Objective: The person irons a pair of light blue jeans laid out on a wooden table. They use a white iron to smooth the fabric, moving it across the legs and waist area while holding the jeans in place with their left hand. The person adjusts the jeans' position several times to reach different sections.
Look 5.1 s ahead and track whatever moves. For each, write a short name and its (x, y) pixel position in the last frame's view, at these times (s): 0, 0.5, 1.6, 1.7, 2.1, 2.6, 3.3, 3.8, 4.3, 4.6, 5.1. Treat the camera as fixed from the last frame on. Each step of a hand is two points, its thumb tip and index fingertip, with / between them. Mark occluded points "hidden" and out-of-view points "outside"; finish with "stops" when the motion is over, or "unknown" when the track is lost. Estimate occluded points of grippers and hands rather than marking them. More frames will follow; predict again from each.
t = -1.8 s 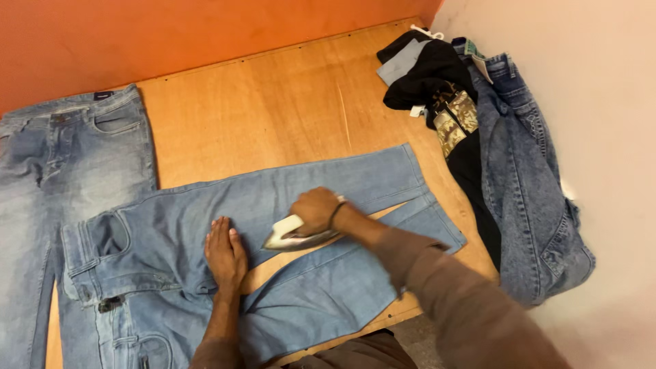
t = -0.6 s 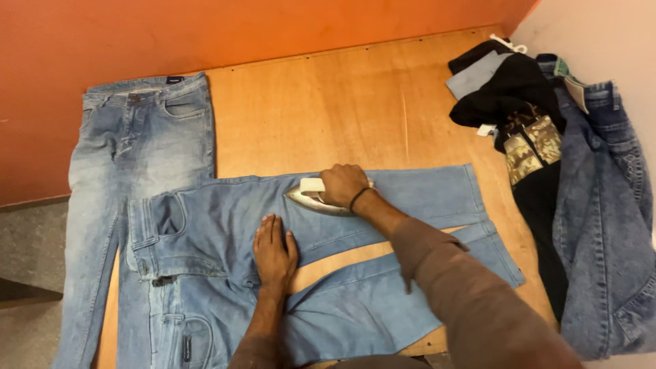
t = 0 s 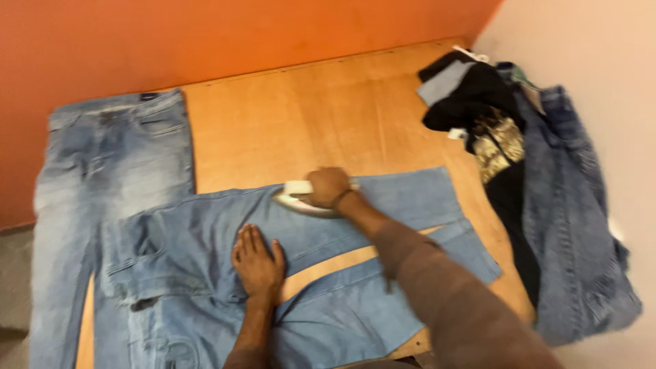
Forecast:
white clothes iron: (313, 198) (407, 185) (468, 172) (500, 168) (577, 205) (578, 208) stops
light blue jeans with back patch: (282, 266) (282, 266) (282, 266) (282, 266) (282, 266) (282, 266) (265, 271) (244, 278) (231, 127) (253, 226) (251, 229)
left hand: (274, 241)/(252, 225) (274, 241)/(251, 225) (277, 241)/(255, 225) (278, 240)/(256, 224) (278, 245)/(255, 229) (215, 238)/(209, 229) (124, 233)/(115, 221) (32, 229)/(27, 216) unknown
right hand: (297, 200)/(309, 187) (399, 182)/(413, 174) (467, 161)/(481, 154) (510, 153)/(516, 148) (571, 199)/(592, 186) (427, 190)/(431, 164) (448, 222)/(435, 211) (485, 203)/(472, 190) (529, 226)/(524, 208) (494, 272)/(493, 249) (454, 250)/(462, 223)

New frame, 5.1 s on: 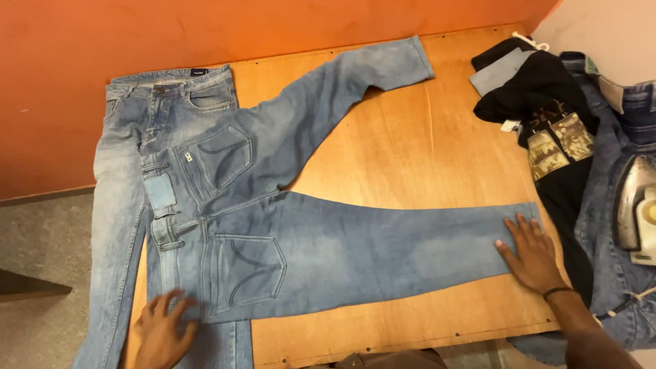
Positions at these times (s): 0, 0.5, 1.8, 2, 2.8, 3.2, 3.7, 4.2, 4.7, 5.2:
white clothes iron: (639, 212) (639, 212) (499, 239) (513, 239) (545, 227) (576, 242) (451, 243) (482, 229) (474, 225) (429, 228)
left hand: (197, 318)/(199, 295) (294, 222)/(279, 198) (359, 263)/(341, 233) (359, 263)/(342, 234) (358, 266)/(344, 236) (359, 267)/(344, 236) (359, 271)/(342, 238) (359, 272)/(339, 240) (359, 274)/(337, 241) (355, 276)/(330, 243)
right hand: (497, 245)/(508, 219) (650, 205)/outside (491, 213)/(499, 212) (504, 217)/(515, 218) (527, 204)/(543, 205) (541, 232)/(536, 217) (410, 243)/(402, 224) (441, 231)/(438, 213) (441, 224)/(439, 212) (391, 221)/(390, 206)

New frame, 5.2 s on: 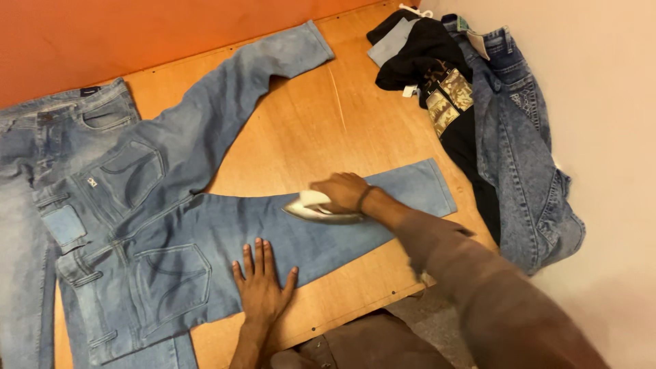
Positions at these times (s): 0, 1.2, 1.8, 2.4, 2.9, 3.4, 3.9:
white clothes iron: (324, 206) (401, 230) (384, 229) (289, 264) (289, 264) (263, 230) (292, 221)
light blue jeans with back patch: (218, 213) (218, 213) (218, 213) (228, 217) (234, 210) (230, 199) (230, 199)
left hand: (294, 269)/(263, 242) (276, 267)/(260, 247) (284, 278)/(271, 259) (280, 302)/(276, 288) (321, 278)/(318, 268) (318, 260)/(290, 232) (299, 285)/(276, 260)
right hand: (315, 207)/(314, 194) (329, 261)/(324, 247) (353, 236)/(345, 223) (424, 192)/(443, 172) (451, 180)/(459, 161) (295, 217)/(291, 196) (319, 214)/(316, 191)

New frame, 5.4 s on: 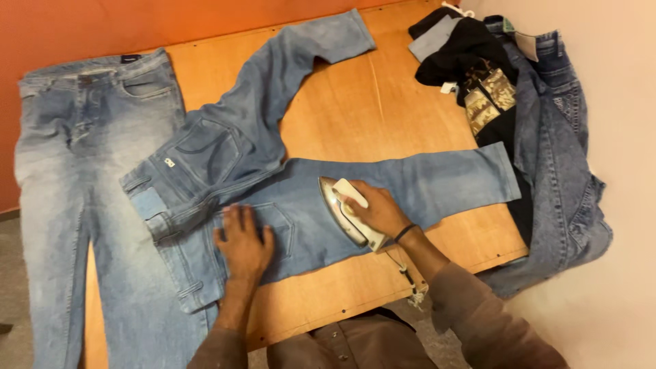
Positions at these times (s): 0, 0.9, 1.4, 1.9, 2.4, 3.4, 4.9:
white clothes iron: (352, 212) (365, 209) (349, 200) (389, 218) (381, 201) (425, 229) (373, 241)
left hand: (267, 229)/(245, 208) (306, 239)/(291, 217) (304, 241)/(286, 217) (329, 242)/(317, 214) (354, 240)/(343, 210) (380, 241)/(356, 205) (311, 275)/(294, 250)
right hand: (350, 196)/(351, 180) (504, 139)/(525, 125) (348, 196)/(350, 170) (389, 211)/(398, 188) (380, 190)/(387, 165) (430, 223)/(437, 199) (367, 233)/(373, 209)

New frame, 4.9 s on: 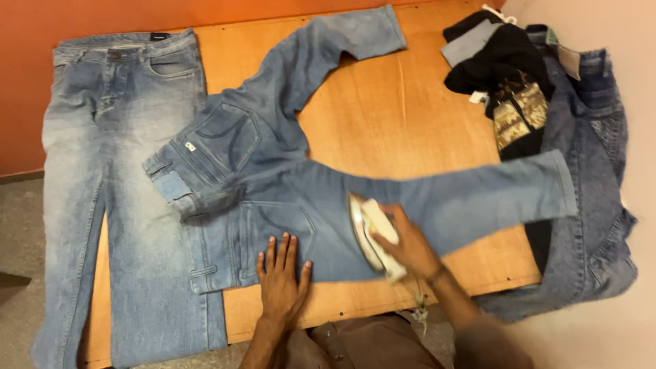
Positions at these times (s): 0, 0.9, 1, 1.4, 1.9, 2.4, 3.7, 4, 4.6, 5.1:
white clothes iron: (376, 238) (377, 209) (367, 206) (377, 213) (343, 200) (347, 206) (366, 231) (304, 240) (354, 243) (349, 256)
left hand: (309, 264)/(295, 237) (283, 239)/(269, 217) (281, 220)/(267, 198) (273, 201)/(263, 178) (303, 201)/(289, 171) (301, 181)/(288, 153) (258, 255)/(246, 225) stops
right hand: (371, 229)/(380, 206) (368, 205)/(373, 181) (355, 205)/(359, 179) (367, 207)/(372, 191) (332, 189)/(344, 180) (340, 194)/(349, 186) (361, 234)/(354, 225) (301, 244)/(292, 231) (354, 252)/(341, 239) (346, 266)/(335, 251)

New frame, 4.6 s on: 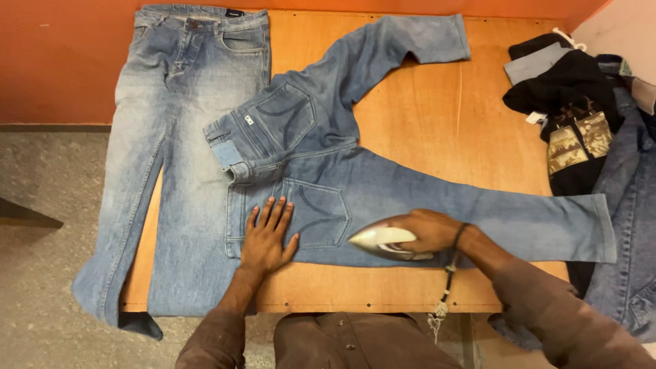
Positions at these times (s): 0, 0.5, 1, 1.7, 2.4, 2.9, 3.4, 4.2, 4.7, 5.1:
white clothes iron: (395, 240) (388, 252) (406, 232) (345, 241) (312, 242) (274, 217) (328, 194) (375, 172) (322, 177) (413, 183)
left hand: (296, 235)/(289, 202) (293, 237)/(287, 204) (301, 256)/(291, 228) (281, 273)/(274, 253) (243, 249)/(235, 240) (220, 226)/(222, 221) (219, 105)/(214, 102) (339, 239)/(339, 217) (369, 276)/(378, 253) (377, 287)/(386, 268)
right hand: (396, 247)/(382, 233) (387, 260)/(375, 244) (408, 236)/(394, 218) (339, 241)/(329, 225) (303, 242)/(298, 223) (267, 221)/(264, 209) (318, 197)/(323, 188) (363, 174)/(367, 166) (315, 178)/(321, 169) (405, 183)/(404, 177)

